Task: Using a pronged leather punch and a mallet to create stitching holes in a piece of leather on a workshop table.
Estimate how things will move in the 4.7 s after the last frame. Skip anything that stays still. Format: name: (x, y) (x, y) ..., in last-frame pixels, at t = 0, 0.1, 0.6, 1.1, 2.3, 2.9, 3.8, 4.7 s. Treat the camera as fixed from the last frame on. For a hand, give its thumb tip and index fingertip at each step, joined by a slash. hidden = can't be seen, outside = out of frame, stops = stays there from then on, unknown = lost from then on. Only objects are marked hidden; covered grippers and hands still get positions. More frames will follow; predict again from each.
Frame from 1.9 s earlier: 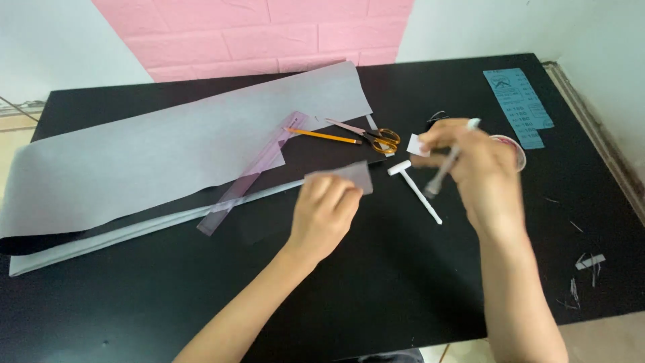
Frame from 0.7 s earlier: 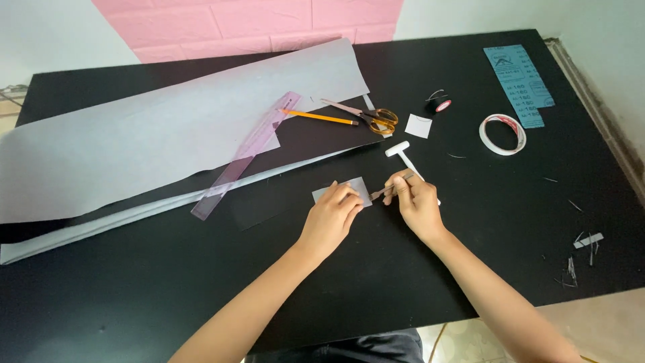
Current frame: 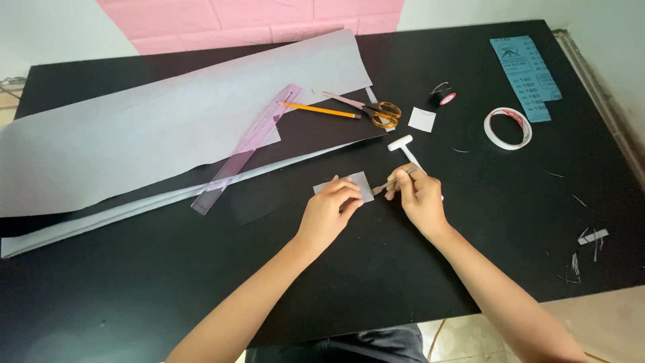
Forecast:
right hand: (399, 170)/(388, 181) (398, 169)/(388, 182) (399, 169)/(389, 182) (395, 173)/(387, 182) (393, 173)/(385, 186) (387, 175)/(382, 188) (378, 172)/(380, 188) (378, 183)/(380, 195)

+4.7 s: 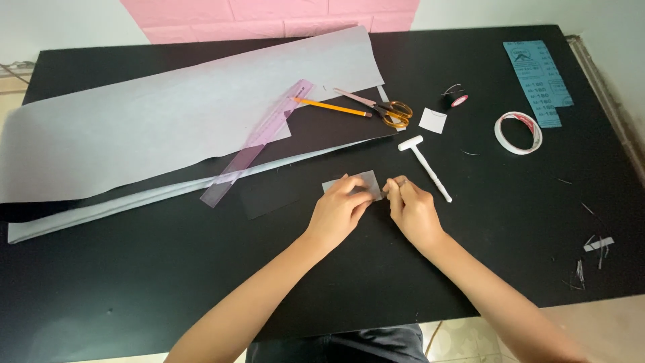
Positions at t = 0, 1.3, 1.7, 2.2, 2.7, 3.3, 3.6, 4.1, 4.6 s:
right hand: (387, 182)/(388, 194) (395, 168)/(387, 185) (404, 163)/(390, 182) (398, 169)/(386, 183) (387, 176)/(389, 195) (390, 175)/(391, 196) (383, 173)/(389, 195) (388, 180)/(389, 200) (383, 175)/(389, 196)

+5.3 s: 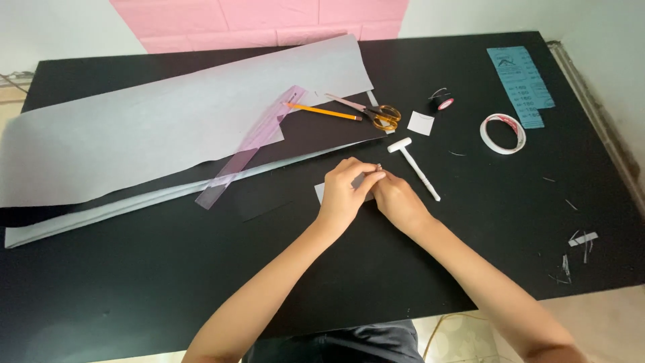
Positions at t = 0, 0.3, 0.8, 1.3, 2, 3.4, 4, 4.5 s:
small gray leather rectangle: (347, 190) (347, 190) (352, 171) stops
metal pronged leather punch: (377, 173) (374, 176) (377, 182) (377, 178) (376, 179) (376, 187) stops
small white mallet: (415, 167) (415, 167) (421, 166) (432, 162) (419, 176) (440, 183) (410, 186) (412, 186)
left hand: (384, 174)/(379, 170) (384, 180)/(380, 176) (384, 184)/(384, 179) stops
right hand: (373, 186)/(373, 183) (412, 182)/(428, 167) (430, 181)/(427, 182) (444, 179)/(439, 180) (431, 196)/(428, 189) (447, 198)/(438, 195) (421, 204)/(421, 207) (426, 204)/(426, 209)

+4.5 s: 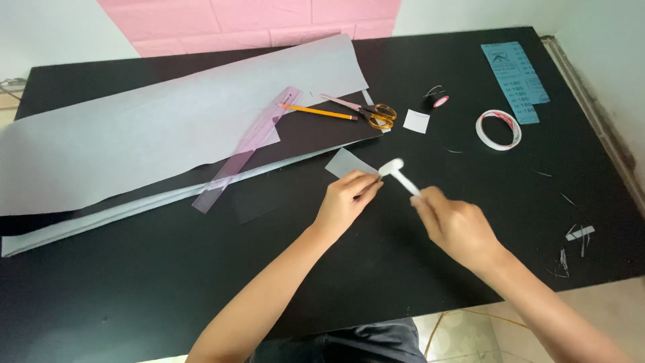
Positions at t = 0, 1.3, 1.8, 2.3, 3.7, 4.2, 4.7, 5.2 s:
small gray leather rectangle: (352, 167) (351, 168) (353, 169) (352, 168) (357, 172) (356, 171) (364, 178) (360, 194)
metal pronged leather punch: (370, 186) (369, 187) (371, 187) (369, 186) (347, 162) (346, 162) (350, 161) (388, 193)
small white mallet: (407, 184) (406, 187) (406, 189) (406, 186) (400, 151) stops
left hand: (380, 183)/(382, 177) (381, 183)/(381, 178) (381, 184)/(383, 177) (383, 183)/(383, 177) (346, 158)/(348, 155) (347, 158)/(350, 156) (357, 161)/(357, 156) (378, 198)/(384, 191)
right hand: (421, 202)/(422, 207) (418, 206)/(421, 216) (416, 209)/(422, 219) (410, 205)/(415, 218) (365, 175)/(365, 173) (365, 176)/(366, 174) (380, 168)/(373, 163) (387, 181)/(390, 181)

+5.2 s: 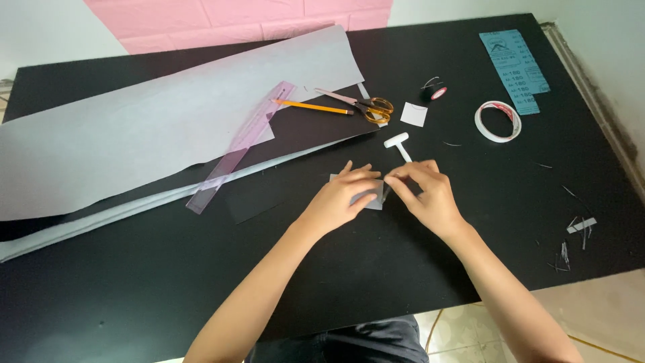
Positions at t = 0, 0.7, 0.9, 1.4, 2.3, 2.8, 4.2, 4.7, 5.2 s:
small gray leather rectangle: (358, 192) (355, 180) stops
metal pronged leather punch: (387, 191) (387, 169) (388, 167) (390, 168) (389, 168) (387, 171) (382, 172) (375, 163) (376, 165)
left hand: (376, 196)/(382, 188) (365, 191)/(365, 179) (364, 196)/(365, 181) (357, 198)/(364, 183) (359, 198)/(357, 184) (359, 198)/(356, 185) (357, 198)/(353, 185) (360, 198)/(357, 185) (380, 174)/(374, 161)
right hand: (386, 178)/(388, 178) (384, 164)/(381, 173) (385, 161)/(379, 170) (389, 163)/(380, 171) (386, 164)/(380, 169) (383, 166)/(377, 172) (374, 165)/(375, 176) (368, 162)/(372, 173) (375, 169)/(375, 168)

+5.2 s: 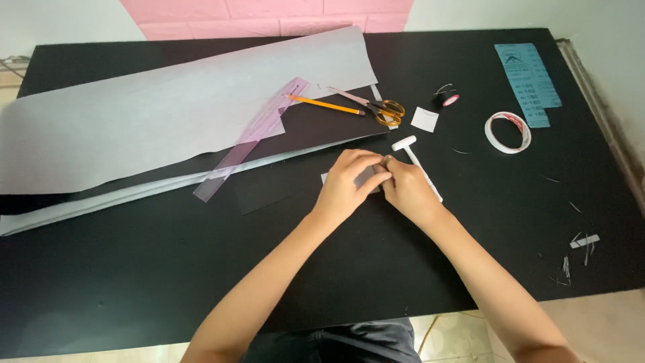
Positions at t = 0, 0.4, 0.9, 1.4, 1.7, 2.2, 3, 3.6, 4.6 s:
small gray leather rectangle: (357, 179) (353, 165) (350, 160) stops
small white mallet: (419, 166) (419, 166) (425, 160) (464, 148) (443, 151) (435, 161) (423, 169) (441, 167) (454, 170)
right hand: (383, 170)/(382, 169) (382, 173)/(388, 158) (432, 175)/(438, 173) (461, 170)/(461, 154) (449, 177)/(438, 166) (441, 187)/(439, 176) (434, 196)/(427, 187) (441, 193)/(430, 189) (446, 191)/(436, 194)

